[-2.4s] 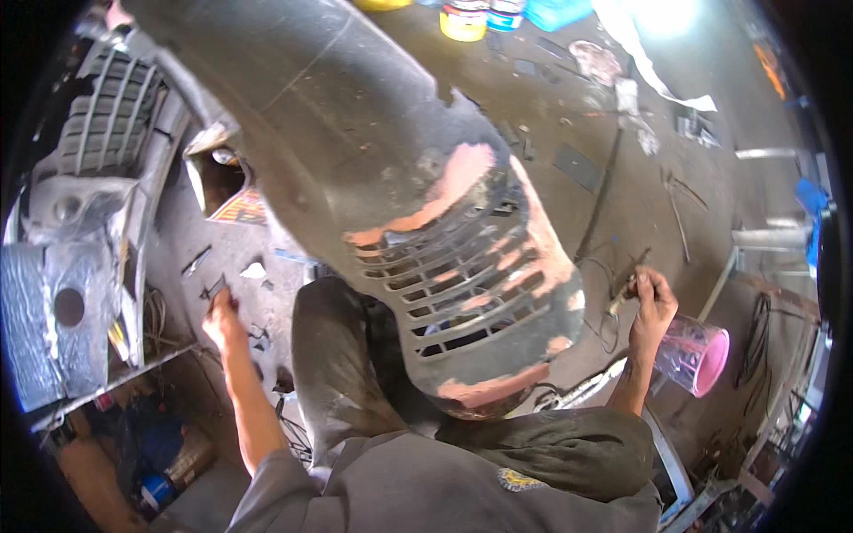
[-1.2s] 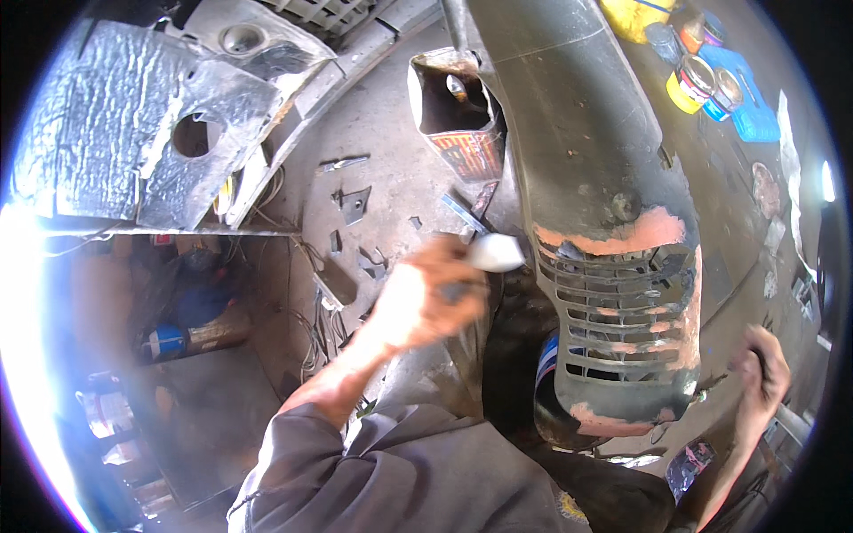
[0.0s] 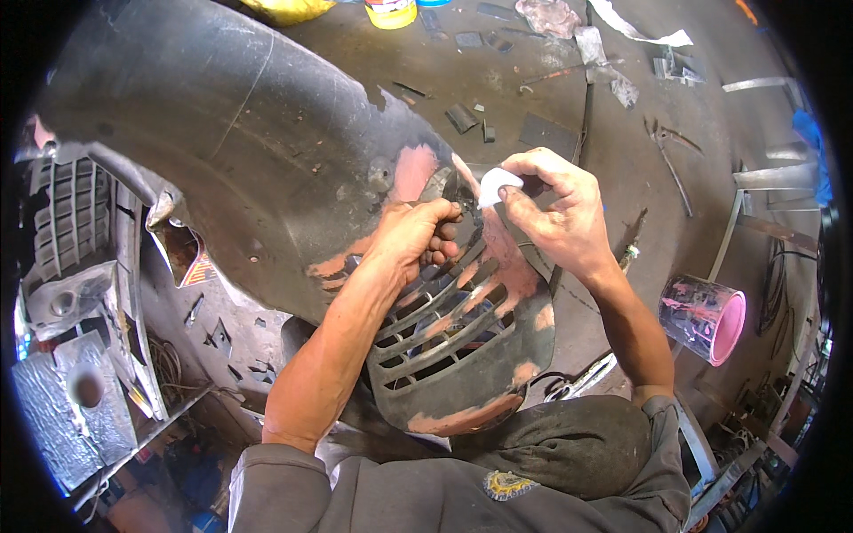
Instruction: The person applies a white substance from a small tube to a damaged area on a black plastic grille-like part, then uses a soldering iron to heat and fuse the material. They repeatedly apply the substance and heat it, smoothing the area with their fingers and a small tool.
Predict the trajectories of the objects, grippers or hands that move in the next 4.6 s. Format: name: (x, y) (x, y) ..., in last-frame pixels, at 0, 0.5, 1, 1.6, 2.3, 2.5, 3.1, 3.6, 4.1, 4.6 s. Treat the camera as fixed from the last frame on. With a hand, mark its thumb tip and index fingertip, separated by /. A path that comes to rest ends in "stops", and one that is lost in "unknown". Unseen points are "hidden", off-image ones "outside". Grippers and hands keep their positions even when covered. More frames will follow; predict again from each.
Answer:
small white glue tube: (497, 184) (480, 187) (480, 192) (484, 192) (484, 193) (485, 195) (474, 193) (472, 196) (469, 195) (467, 187)
right hand: (509, 192)/(505, 173) (493, 197)/(486, 173) (501, 199)/(486, 174) (503, 200)/(485, 173) (502, 201)/(488, 176) (501, 202)/(488, 177) (489, 207)/(474, 172) (485, 208)/(471, 180) (487, 199)/(470, 179) (491, 191)/(471, 170)

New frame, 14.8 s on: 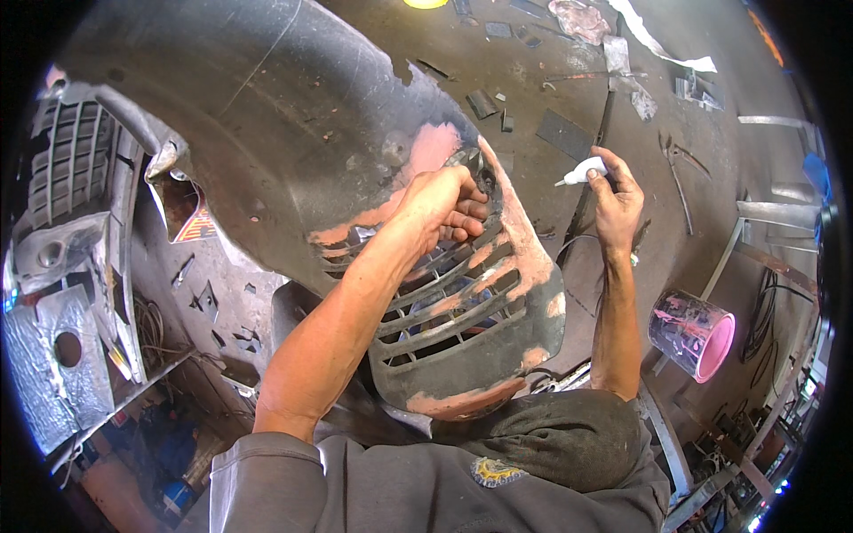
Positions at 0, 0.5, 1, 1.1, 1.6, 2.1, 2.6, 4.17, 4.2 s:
small white glue tube: (584, 171) (534, 169) (497, 176) (496, 176) (498, 177) (496, 177) (590, 162) (559, 358) (559, 358)
corded soldering iron: (634, 259) (634, 259) (634, 259) (634, 259) (634, 259) (634, 259) hidden (645, 266) (653, 265)
right hand: (590, 172)/(591, 151) (547, 174)/(542, 148) (514, 184)/(500, 160) (513, 185)/(500, 160) (515, 188)/(499, 159) (515, 185)/(501, 158) (599, 163)/(602, 143) (639, 282)/(648, 265) (644, 281)/(657, 267)

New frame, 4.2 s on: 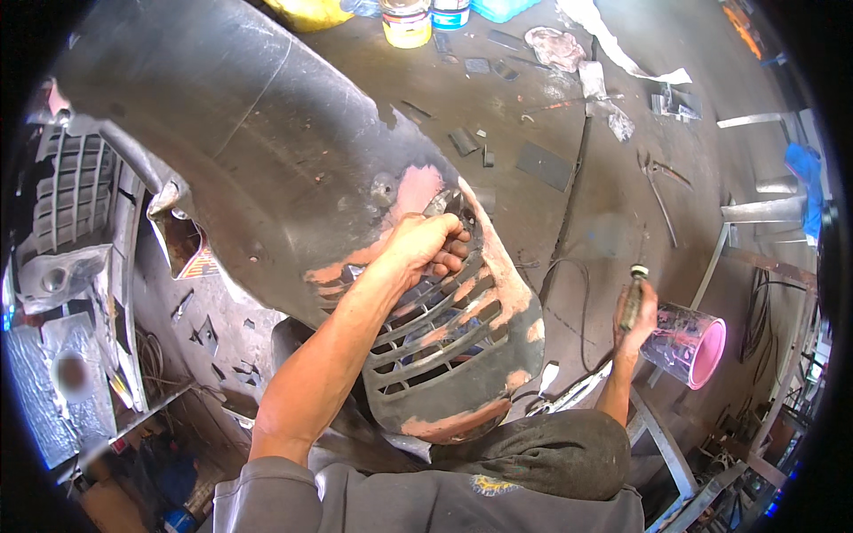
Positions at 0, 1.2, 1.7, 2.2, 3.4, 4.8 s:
corded soldering iron: (637, 277) (526, 271) (513, 261) (509, 257) stops
right hand: (629, 293)/(641, 279) (538, 329)/(522, 289) (532, 320)/(507, 273) (533, 298)/(505, 265) (544, 299)/(504, 264) (548, 308)/(503, 270)

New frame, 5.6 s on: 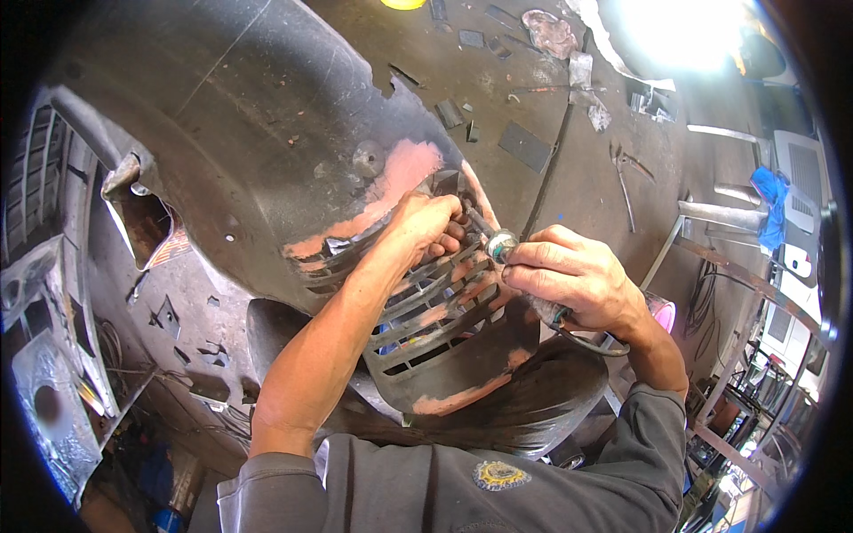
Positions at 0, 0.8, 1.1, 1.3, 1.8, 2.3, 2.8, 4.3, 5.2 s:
corded soldering iron: (505, 249) (506, 250) (505, 250) (505, 250) (507, 250) (534, 257) (560, 264) (599, 320) (608, 259)
small black plastic piece: (462, 211) (463, 210) (463, 210) (463, 211) (464, 210) (465, 208) (462, 202) (447, 202) (447, 202)
left hand: (458, 210)/(459, 221) (457, 209)/(459, 221) (458, 210)/(460, 221) (457, 210)/(459, 221) (457, 210)/(459, 221) (457, 208)/(458, 220) (453, 204)/(456, 219) (335, 347)/(341, 328) (336, 262)/(343, 291)
right hand: (544, 307)/(512, 275) (540, 304)/(512, 275) (543, 305)/(512, 275) (543, 305)/(512, 275) (541, 305)/(517, 279) (569, 322)/(550, 282) (582, 330)/(582, 286) (584, 387)/(603, 366) (612, 323)/(628, 292)

